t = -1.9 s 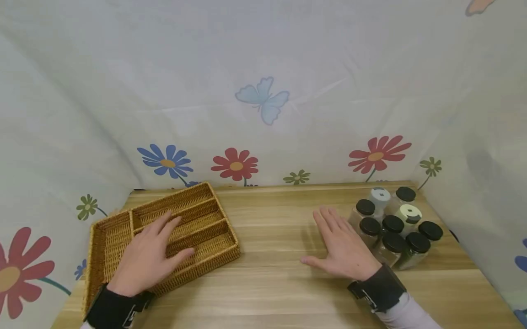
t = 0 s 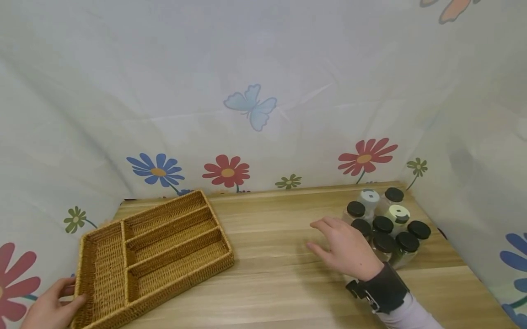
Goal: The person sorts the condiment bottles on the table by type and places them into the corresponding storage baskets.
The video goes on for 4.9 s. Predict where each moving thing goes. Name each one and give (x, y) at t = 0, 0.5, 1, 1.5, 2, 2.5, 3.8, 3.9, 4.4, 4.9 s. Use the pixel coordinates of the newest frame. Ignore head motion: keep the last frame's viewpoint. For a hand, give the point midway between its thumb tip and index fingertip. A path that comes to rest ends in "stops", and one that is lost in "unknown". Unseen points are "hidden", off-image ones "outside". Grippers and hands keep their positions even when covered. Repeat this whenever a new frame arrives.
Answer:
wicker divided tray: (152, 259) (171, 257) (200, 255) (228, 254) (251, 261) stops
black-lidded jar of brown spice: (360, 229) (360, 229) (360, 229) (360, 229) (355, 236) (354, 236) (345, 234) (342, 236) (322, 252) (298, 266)
left hand: (93, 286) (116, 273) (143, 263) (173, 259) (192, 261) (193, 255) (271, 252) (278, 254) (292, 257) (301, 266)
right hand: (312, 232) (319, 228) (345, 214) (357, 222) (355, 225) (355, 226) (347, 223) (345, 224) (321, 242) (297, 260)

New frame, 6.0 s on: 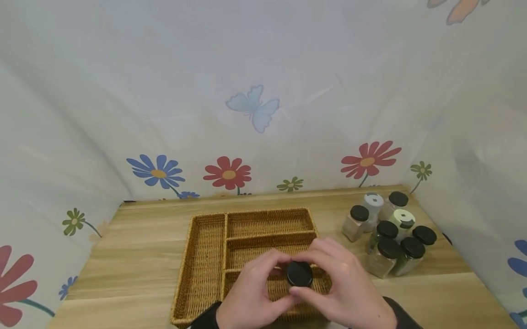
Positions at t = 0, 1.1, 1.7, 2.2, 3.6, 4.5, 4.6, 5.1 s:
black-lidded jar of brown spice: (297, 279) (293, 281) (286, 277) (267, 262) (232, 238) (206, 221) stops
left hand: (304, 274) (303, 274) (297, 271) (276, 254) (239, 231) (214, 214) stops
right hand: (292, 270) (288, 272) (291, 267) (305, 253) (380, 241) (379, 247) stops

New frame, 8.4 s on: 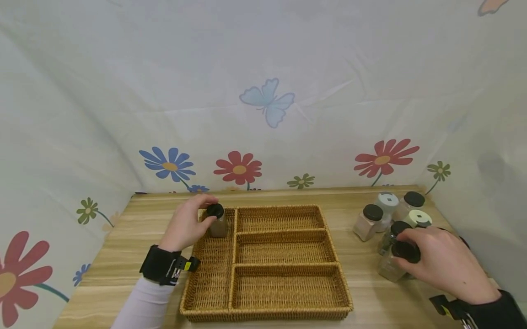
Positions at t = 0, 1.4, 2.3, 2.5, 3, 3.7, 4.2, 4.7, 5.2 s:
black-lidded jar of tan spice: (396, 260) (372, 256) (351, 281) (342, 290) (332, 308) (327, 314) (323, 315) (318, 312) (306, 293)
left hand: (223, 208) (226, 207) (283, 248) (298, 264) (320, 293) (328, 310) (328, 311) (326, 306) (311, 286)
right hand: (394, 251) (375, 248) (351, 273) (343, 284) (332, 303) (330, 314) (329, 317) (324, 312) (331, 288)

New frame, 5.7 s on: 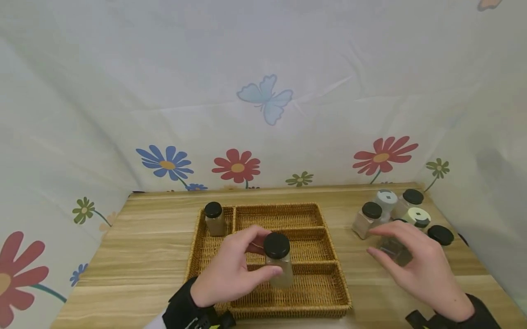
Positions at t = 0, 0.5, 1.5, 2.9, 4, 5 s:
black-lidded jar of tan spice: (278, 260) (262, 244) (214, 219) (212, 246) stops
left hand: (284, 251) (267, 234) (222, 208) (218, 241) stops
right hand: (371, 239) (414, 217) (437, 228) stops

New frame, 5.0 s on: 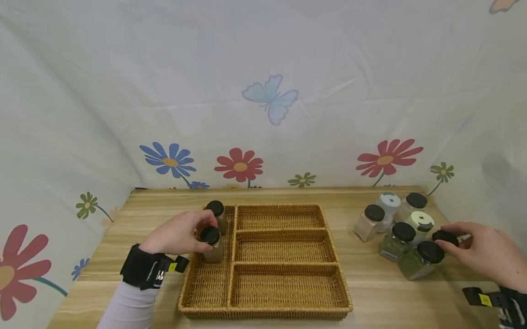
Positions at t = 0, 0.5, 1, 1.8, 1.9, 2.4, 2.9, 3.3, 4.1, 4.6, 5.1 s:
black-lidded jar of beige powder: (441, 242) (443, 243) (445, 243) (459, 229) (462, 227) (458, 230) (421, 246) (396, 257) (344, 286) (332, 297) (327, 304)
left hand: (220, 239) (220, 239) (222, 237) (222, 235) (222, 235) (222, 235) (222, 234) (222, 233) (225, 231) (234, 232) (261, 255)
right hand: (441, 234) (442, 235) (444, 233) (464, 214) (467, 211) (465, 211) (427, 231) (399, 249) (345, 279) (333, 292) (330, 302)

